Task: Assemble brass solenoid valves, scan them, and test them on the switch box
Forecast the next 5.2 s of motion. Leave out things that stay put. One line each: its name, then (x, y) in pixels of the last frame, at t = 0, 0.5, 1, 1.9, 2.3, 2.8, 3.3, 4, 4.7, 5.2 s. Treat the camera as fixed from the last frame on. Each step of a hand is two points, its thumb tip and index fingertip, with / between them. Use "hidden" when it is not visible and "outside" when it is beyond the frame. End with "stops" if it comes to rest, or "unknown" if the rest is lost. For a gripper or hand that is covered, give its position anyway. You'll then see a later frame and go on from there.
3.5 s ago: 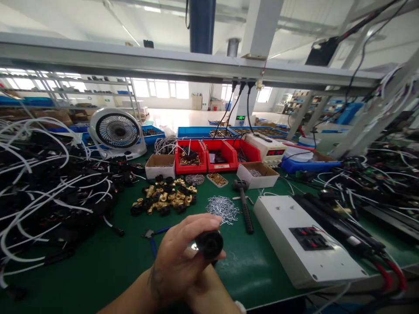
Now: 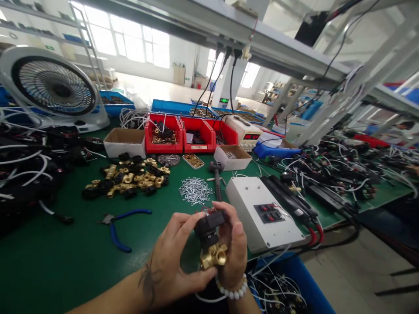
brass valve body with black collar: (213, 252) (199, 239) (200, 252) (195, 235) (198, 252) (198, 264) (196, 235) (196, 240) (194, 241) (194, 237)
black actuator housing with white cable: (209, 223) (198, 217) (203, 226) (191, 217) (197, 229) (201, 239) (190, 218) (189, 222) (188, 222) (190, 218)
small silver retaining pin: hidden hidden hidden hidden hidden hidden (203, 209) (193, 222) (191, 226) (194, 220)
left hand: (206, 261)/(204, 215) (194, 247)/(196, 216) (190, 261)/(200, 221) (191, 239)/(191, 208) (190, 254)/(201, 219) (188, 265)/(210, 231) (192, 239)/(191, 210) (194, 247)/(194, 214) (193, 248)/(195, 215) (193, 240)/(192, 213)
right hand: (239, 220)/(215, 207) (211, 204)/(210, 200) (200, 197)/(201, 197) (212, 199)/(211, 200) (205, 194)/(204, 187) (192, 205)/(194, 205) (206, 202)/(204, 204) (200, 220)/(196, 224) (196, 224)/(193, 228) unknown

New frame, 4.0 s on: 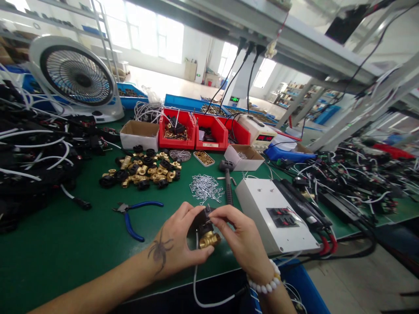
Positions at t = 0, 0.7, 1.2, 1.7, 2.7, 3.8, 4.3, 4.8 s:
dark gray mallet: (228, 178) (228, 178) (228, 178) (228, 178) (300, 198) (292, 216) (272, 219) (240, 212)

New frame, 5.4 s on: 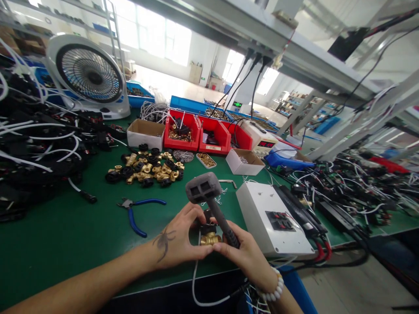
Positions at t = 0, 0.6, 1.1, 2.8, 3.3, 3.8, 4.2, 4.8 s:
dark gray mallet: (214, 207) (282, 220) (235, 239) (243, 229) (246, 229) (274, 229) (281, 240) (237, 246)
left hand: (210, 246)/(204, 228) (211, 249)/(212, 209) (211, 246)/(214, 210) unknown
right hand: (212, 244)/(208, 222) (277, 246)/(257, 246) (266, 268)/(269, 285) (262, 275)/(244, 268) (266, 275)/(246, 262) (282, 267)/(258, 249) (281, 267)/(270, 284) (264, 271)/(271, 288)

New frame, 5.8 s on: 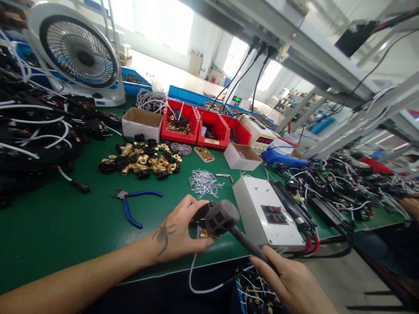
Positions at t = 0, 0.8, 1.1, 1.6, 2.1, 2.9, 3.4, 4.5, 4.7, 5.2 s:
black actuator housing with white cable: (203, 214) (209, 216) (206, 218) (206, 220) (211, 212) (203, 212) (211, 211) (214, 214) (217, 214) (206, 210)
dark gray mallet: (236, 231) (212, 208) (214, 205) (212, 211) (256, 218) (234, 229) (289, 224) (208, 215) (209, 214) (242, 231)
left hand: (209, 241)/(213, 206) (210, 237)/(208, 212) (209, 237)/(205, 218) (209, 238)/(208, 219) (209, 240)/(203, 225) (209, 241)/(201, 225) (209, 240)/(201, 224) (210, 242)/(213, 220) (210, 243)/(208, 224) (208, 237)/(201, 224)
right hand: (263, 258)/(265, 268) (213, 238)/(207, 214) (215, 237)/(206, 214) (213, 240)/(206, 218) (263, 243)/(258, 256) (259, 254)/(263, 270) (270, 248)/(267, 262) (216, 249)/(210, 221) (214, 248)/(207, 222) (259, 251)/(259, 267)

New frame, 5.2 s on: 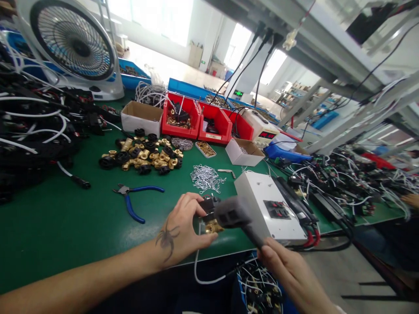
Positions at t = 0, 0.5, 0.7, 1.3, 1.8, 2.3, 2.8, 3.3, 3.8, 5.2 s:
brass valve body with black collar: (213, 226) (213, 226) (210, 227) (212, 223) (210, 224) (211, 223) (210, 224) (211, 222) (210, 223) (213, 239)
dark gray mallet: (245, 226) (255, 221) (235, 225) (269, 220) (241, 224) (255, 219) (241, 222) (256, 215) (231, 217) (254, 156)
right hand: (262, 246)/(262, 261) (267, 239)/(272, 265) (261, 240)/(265, 263) (266, 237)/(268, 262) (256, 238)/(264, 262) (259, 238)/(263, 261) (254, 236)/(260, 257) (256, 233)/(261, 257) (247, 228)/(253, 249) (214, 225)/(211, 191)

